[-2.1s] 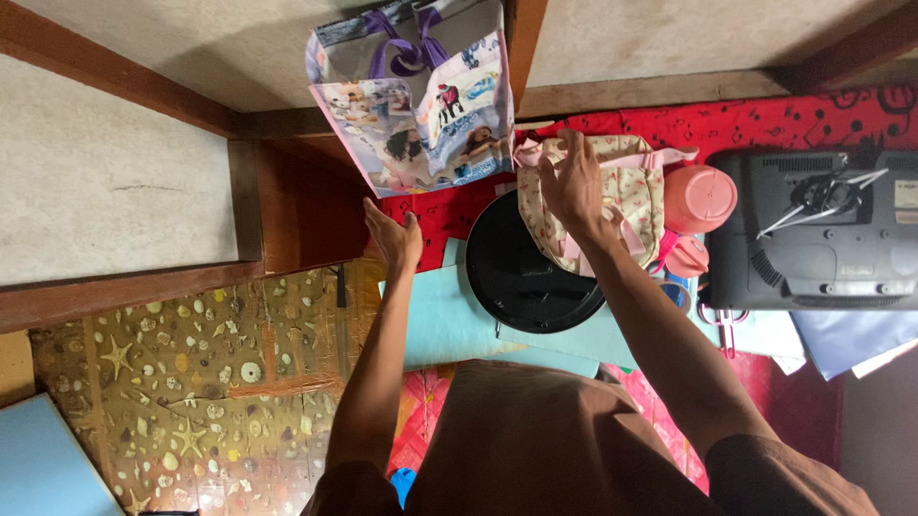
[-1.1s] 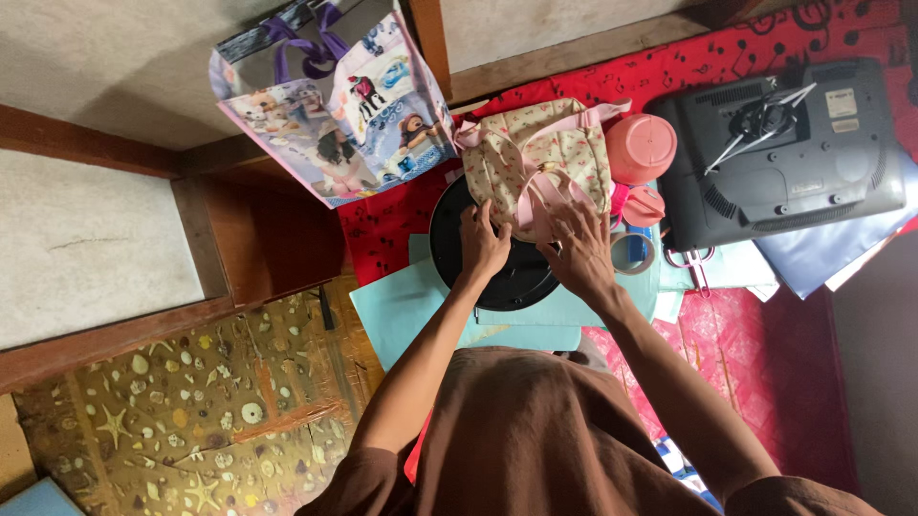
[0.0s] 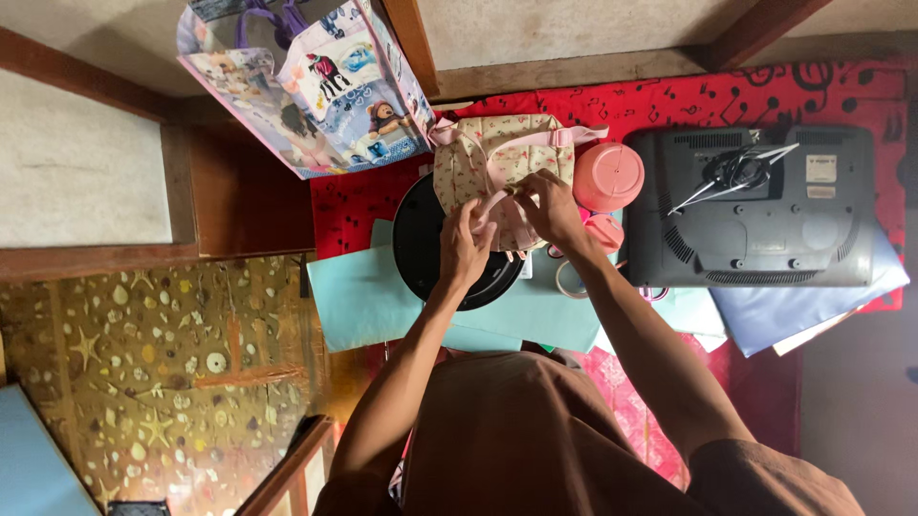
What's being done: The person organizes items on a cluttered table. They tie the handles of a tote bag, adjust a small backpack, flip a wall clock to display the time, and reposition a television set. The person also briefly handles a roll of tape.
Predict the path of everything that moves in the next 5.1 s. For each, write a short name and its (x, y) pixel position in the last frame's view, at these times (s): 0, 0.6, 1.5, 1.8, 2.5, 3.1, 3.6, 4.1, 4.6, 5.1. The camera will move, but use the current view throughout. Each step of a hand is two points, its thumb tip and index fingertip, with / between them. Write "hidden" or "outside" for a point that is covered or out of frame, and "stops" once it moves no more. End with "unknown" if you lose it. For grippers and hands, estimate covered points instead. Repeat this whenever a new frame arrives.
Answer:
left hand: (494, 224)/(480, 203) (519, 233)/(511, 220) (511, 229)/(516, 219) (514, 226)/(513, 219) (509, 211)/(511, 217) (508, 222)/(521, 202) (509, 210)/(519, 207) (515, 222)/(520, 205) (511, 224)/(526, 204) (510, 197)/(509, 210)
right hand: (516, 196)/(519, 189) (529, 232)/(523, 209) (526, 235)/(528, 224) (527, 234)/(527, 227) (525, 234)/(525, 230) (521, 232)/(524, 226) (515, 238)/(516, 229) (523, 233)/(525, 225) (526, 237)/(530, 229) (518, 243)/(519, 236)

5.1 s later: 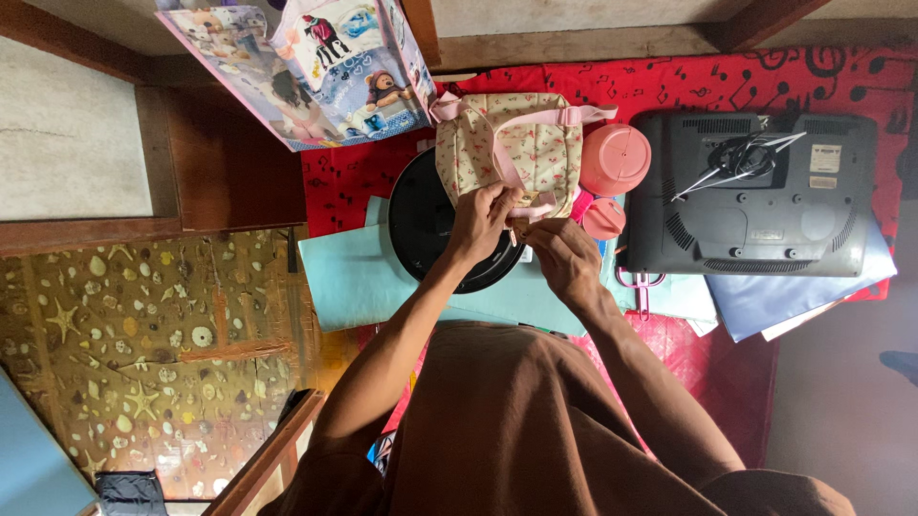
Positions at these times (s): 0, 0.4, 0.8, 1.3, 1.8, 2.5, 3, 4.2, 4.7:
left hand: (520, 190)/(517, 202) (516, 199)/(519, 195) (520, 207)/(519, 197) (516, 232)/(520, 200) (518, 220)/(514, 209) (517, 226)/(518, 220) (511, 217)/(518, 205) (524, 229)/(531, 222) (521, 216)/(528, 219)
right hand: (528, 239)/(531, 232) (523, 235)/(535, 225) (530, 225)/(524, 205) (527, 235)/(515, 210) (530, 226)/(527, 208) (537, 217)/(532, 211) (535, 212)/(551, 204) (536, 221)/(533, 204) (536, 222)/(530, 208)

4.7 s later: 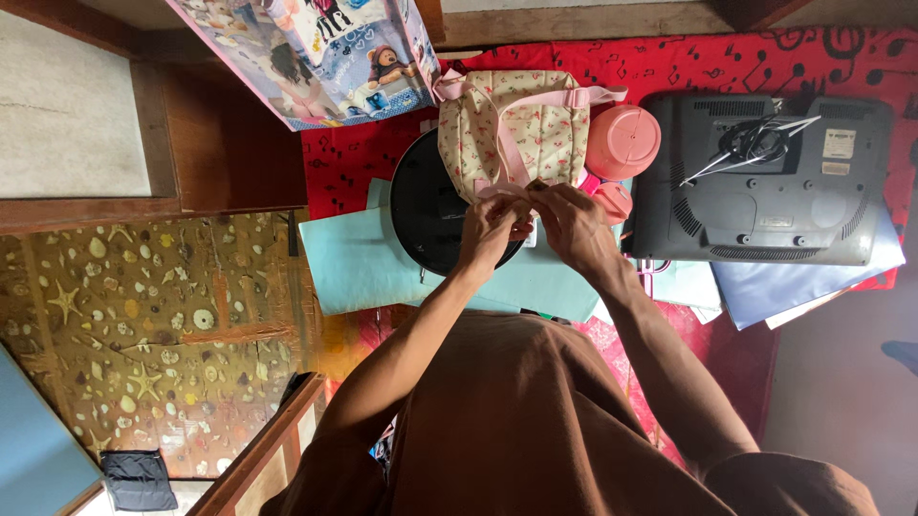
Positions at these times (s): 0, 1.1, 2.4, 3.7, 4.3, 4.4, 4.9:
small cream floral backpack with pink straps: (514, 135) (513, 134) (514, 134) (512, 136) (514, 134) (516, 129) (519, 102)
left hand: (523, 201)/(530, 205) (516, 218)/(513, 203) (525, 222)/(517, 203) (521, 166)/(509, 143) (517, 118)/(506, 97) (513, 102)/(504, 82) (468, 105)/(458, 77)
right hand: (538, 207)/(533, 191) (531, 211)/(537, 189) (531, 225)/(523, 206) (532, 225)/(540, 199) (540, 185)/(534, 157) (536, 179)/(536, 153) (544, 134)/(546, 93)

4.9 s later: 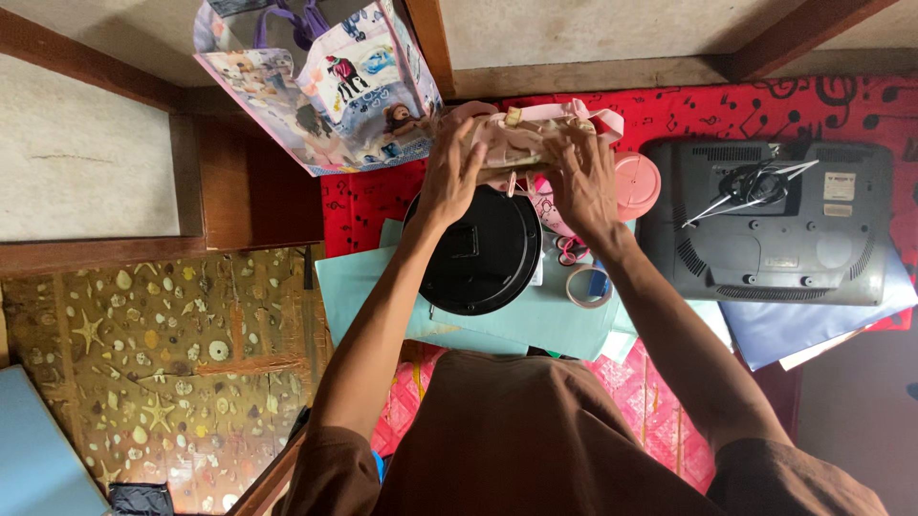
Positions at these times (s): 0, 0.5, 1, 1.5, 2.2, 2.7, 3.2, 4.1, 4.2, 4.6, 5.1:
small cream floral backpack with pink straps: (525, 142) (520, 112) (535, 89) (536, 77) (546, 66) (548, 65) (557, 64) (544, 58) stops
left hand: (478, 144)/(469, 118) (456, 140)/(443, 119) (484, 109)/(456, 73) (484, 105)/(457, 64) (491, 98)/(462, 52) (493, 102)/(465, 59) (498, 100)/(472, 61) (480, 102)/(463, 63) (470, 114)/(465, 89) (442, 145)/(430, 120) (432, 180)/(424, 165)
right hand: (548, 171)/(550, 135) (560, 95)/(559, 61) (572, 49)/(592, 7) (578, 67)/(609, 10) (607, 55)/(620, 7) (610, 57)/(620, 18) (617, 53)/(627, 18) (596, 47)/(624, 2) (606, 42)/(632, 11) (569, 116)/(579, 90) (528, 186)/(527, 167)

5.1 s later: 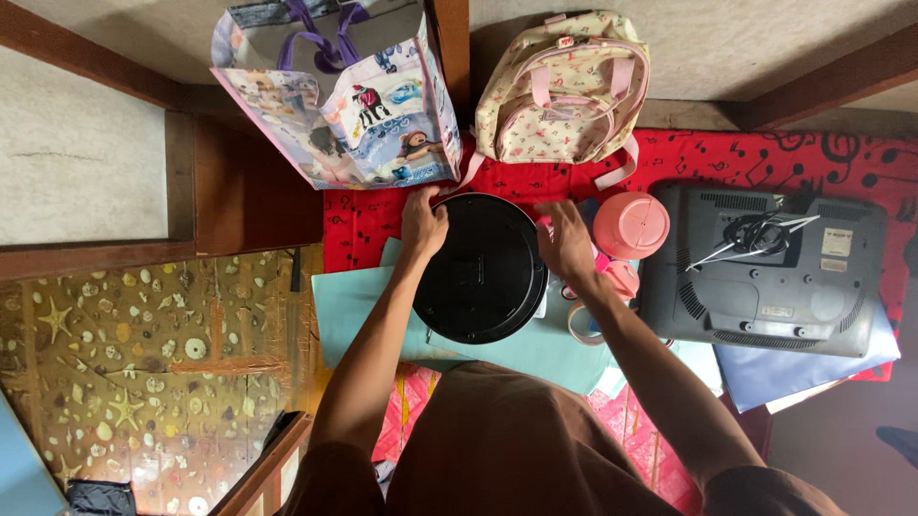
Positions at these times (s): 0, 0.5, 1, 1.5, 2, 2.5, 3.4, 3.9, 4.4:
round white wall clock with black back: (478, 268) (474, 268) (474, 265) (474, 264) (474, 260) (474, 254) (469, 246) stops
left hand: (441, 205)/(434, 188) (418, 262)/(393, 256) (418, 266)/(401, 264) (402, 280)/(394, 265) (399, 275)/(407, 271) (396, 275)/(403, 265) (400, 262)/(403, 246) (385, 255)/(406, 249) (399, 256)/(409, 248)
right hand: (540, 224)/(541, 206) (540, 267)/(553, 250) (545, 262)/(545, 254) (549, 249)/(544, 248) (551, 247)/(543, 248) (553, 247)/(549, 237) (537, 273)/(551, 229) (542, 258)/(535, 230) (547, 251)/(542, 219)

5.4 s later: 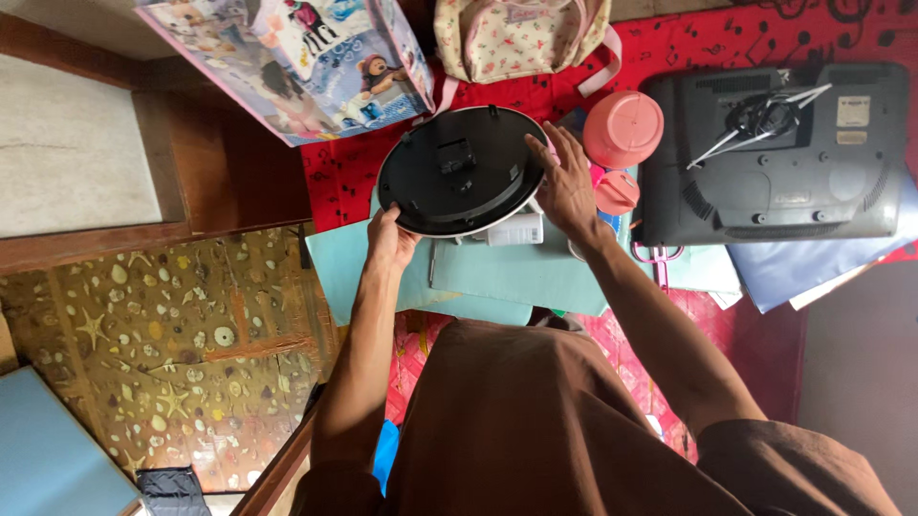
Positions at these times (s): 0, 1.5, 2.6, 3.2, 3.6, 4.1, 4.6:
round white wall clock with black back: (463, 171) (467, 154) (469, 140) (458, 100) (454, 94) (453, 81) (452, 77)
left hand: (393, 203)/(404, 192) (401, 199)/(399, 156) (388, 172)/(385, 143) (382, 131)/(370, 122) (378, 120)/(363, 108) (379, 109)/(358, 91) (378, 104)/(356, 81)
right hand: (539, 182)/(529, 136) (538, 147)/(531, 111) (547, 124)/(536, 97) (525, 83)/(536, 59) (525, 80)/(538, 55) (525, 71)/(539, 40) (526, 61)/(540, 36)

